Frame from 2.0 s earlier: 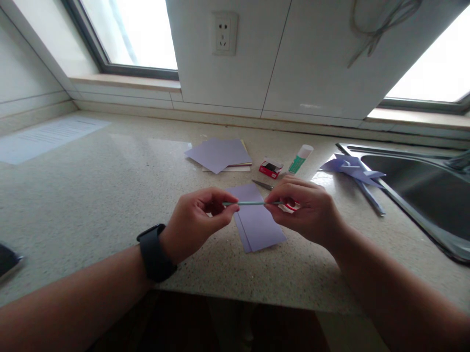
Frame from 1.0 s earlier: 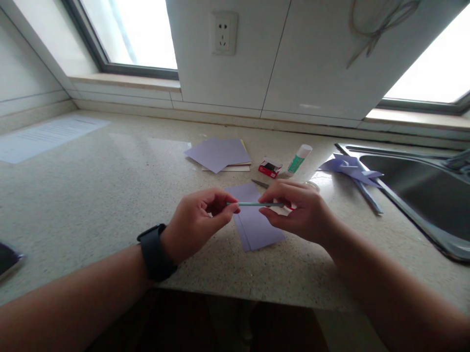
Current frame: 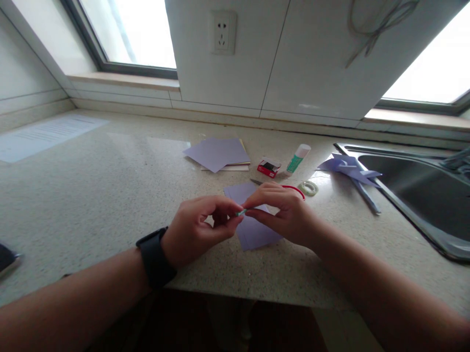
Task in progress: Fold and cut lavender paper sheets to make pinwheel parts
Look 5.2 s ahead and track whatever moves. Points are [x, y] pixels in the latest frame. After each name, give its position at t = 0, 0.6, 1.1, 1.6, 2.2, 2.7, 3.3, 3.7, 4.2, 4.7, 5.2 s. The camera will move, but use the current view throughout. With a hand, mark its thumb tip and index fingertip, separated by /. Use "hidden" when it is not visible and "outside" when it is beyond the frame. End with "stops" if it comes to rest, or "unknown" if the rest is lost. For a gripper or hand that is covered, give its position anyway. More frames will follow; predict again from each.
thin light-blue paper tube: [243, 211] [242, 214] [243, 215] [243, 214] [243, 214] [244, 212] [255, 206] [257, 201] stops
left hand: [239, 221]/[240, 213] [239, 222]/[242, 214] [241, 222]/[241, 216] [241, 222]/[242, 216] [240, 221]/[241, 214] [239, 220]/[240, 213] [238, 214]/[236, 211] [238, 211]/[234, 208] stops
right hand: [247, 214]/[243, 212] [246, 211]/[239, 214] [246, 212]/[239, 215] [246, 212]/[238, 215] [246, 211]/[239, 215] [247, 212]/[244, 214] [254, 212]/[252, 205] [267, 203]/[268, 200] [272, 199]/[276, 195] [272, 199]/[277, 195] [270, 200]/[272, 197]

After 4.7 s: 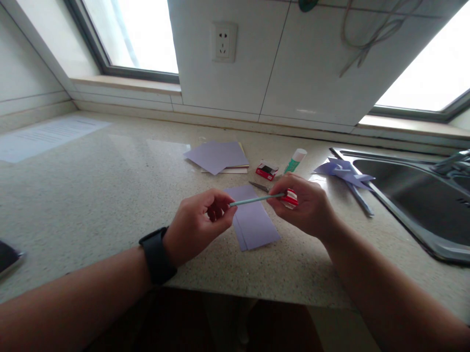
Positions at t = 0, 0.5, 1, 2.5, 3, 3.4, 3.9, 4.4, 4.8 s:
thin light-blue paper tube: [256, 199] [256, 201] [255, 201] [250, 212] [251, 209] [249, 208] stops
left hand: [235, 211]/[232, 208] [234, 212]/[232, 208] [234, 213]/[233, 208] [236, 224]/[239, 219] [237, 222]/[237, 215] [235, 216]/[236, 211] stops
right hand: [269, 201]/[274, 197] [267, 201]/[269, 198] [267, 202]/[269, 200] [257, 211]/[255, 210] [258, 210]/[261, 208] [259, 209]/[264, 207] stops

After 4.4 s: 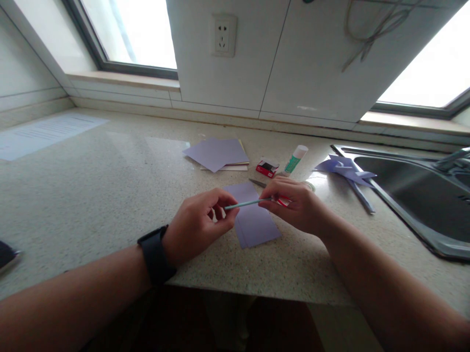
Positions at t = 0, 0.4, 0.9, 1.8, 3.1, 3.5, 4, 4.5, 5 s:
thin light-blue paper tube: [249, 203] [249, 203] [249, 202] [244, 213] [250, 206] stops
left hand: [234, 212]/[235, 208] [235, 212]/[235, 209] [236, 211]/[235, 210] [244, 217]/[243, 214] [235, 208]/[236, 205] [236, 208]/[237, 205] [237, 210]/[235, 211] [237, 207]/[233, 215] [238, 207]/[233, 215]
right hand: [260, 204]/[263, 203] [260, 203]/[262, 204] [260, 203]/[263, 204] [251, 219]/[253, 215] [264, 211]/[263, 210] [262, 206]/[261, 205] [257, 209]/[259, 209] [257, 205]/[261, 211] [256, 205]/[259, 209]

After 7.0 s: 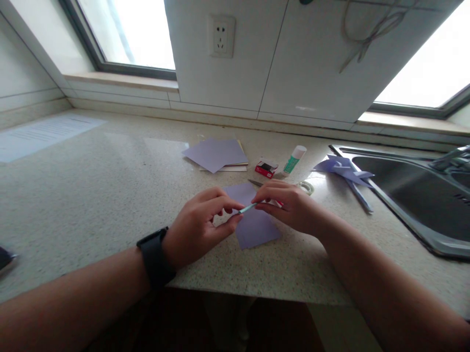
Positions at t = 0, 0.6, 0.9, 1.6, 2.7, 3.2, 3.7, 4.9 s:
thin light-blue paper tube: [250, 206] [337, 148] [321, 171] [312, 173] [320, 174] stops
rectangular lavender paper strips: [251, 216] [251, 216] [251, 216] [251, 216] [254, 226] [254, 224] [254, 223] [250, 222]
left hand: [239, 217]/[244, 209] [241, 229]/[248, 214] [239, 229]/[248, 214] [239, 230]/[248, 215] [240, 236]/[251, 227] [240, 236]/[251, 227] [239, 233]/[249, 224] [231, 219]/[239, 200]
right hand: [257, 205]/[254, 205] [334, 162]/[335, 158] [326, 179]/[324, 179] [320, 174]/[319, 172] [269, 261]/[259, 258] [268, 253]/[261, 249] [270, 256]/[261, 249] [264, 261]/[253, 256]

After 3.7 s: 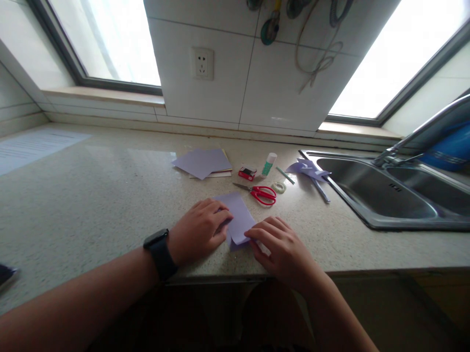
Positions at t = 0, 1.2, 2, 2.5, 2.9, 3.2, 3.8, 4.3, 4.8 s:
rectangular lavender paper strips: [238, 217] [235, 217] [233, 220] [236, 248] [246, 220] [244, 221] [242, 221] [242, 222] [245, 219]
left hand: [227, 228]/[235, 220] [219, 217]/[225, 201] [220, 217]/[223, 199] [224, 215]/[229, 210] [224, 220]/[236, 205] [223, 220]/[237, 210] [223, 217]/[236, 207] [224, 218]/[237, 208] [223, 217]/[225, 197]
right hand: [253, 242]/[245, 238] [247, 246]/[239, 244] [240, 258]/[233, 240] [262, 271]/[251, 267] [267, 221]/[264, 218] [265, 222]/[264, 203] [269, 221]/[260, 209] [269, 223]/[258, 211] [269, 223]/[266, 209]

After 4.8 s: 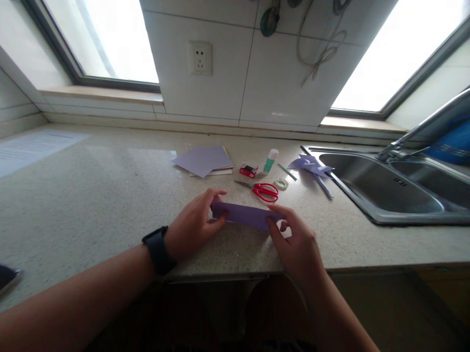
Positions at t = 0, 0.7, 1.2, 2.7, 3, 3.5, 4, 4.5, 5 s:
rectangular lavender paper strips: [248, 216] [248, 215] [249, 211] [252, 206] [253, 207] [252, 208] [245, 237] [229, 246] [229, 248]
left hand: [225, 214]/[227, 195] [223, 214]/[227, 202] [221, 210]/[225, 195] [224, 203]/[223, 193] [223, 203]/[224, 193] [223, 203]/[224, 193] [223, 210]/[231, 205] [221, 213]/[228, 213] [221, 217]/[220, 218]
right hand: [272, 220]/[269, 206] [272, 218]/[272, 205] [274, 216]/[275, 200] [278, 216]/[278, 203] [279, 215]/[278, 202] [278, 216]/[278, 203] [270, 206]/[267, 204] [236, 211]/[233, 215] [233, 213]/[232, 217]

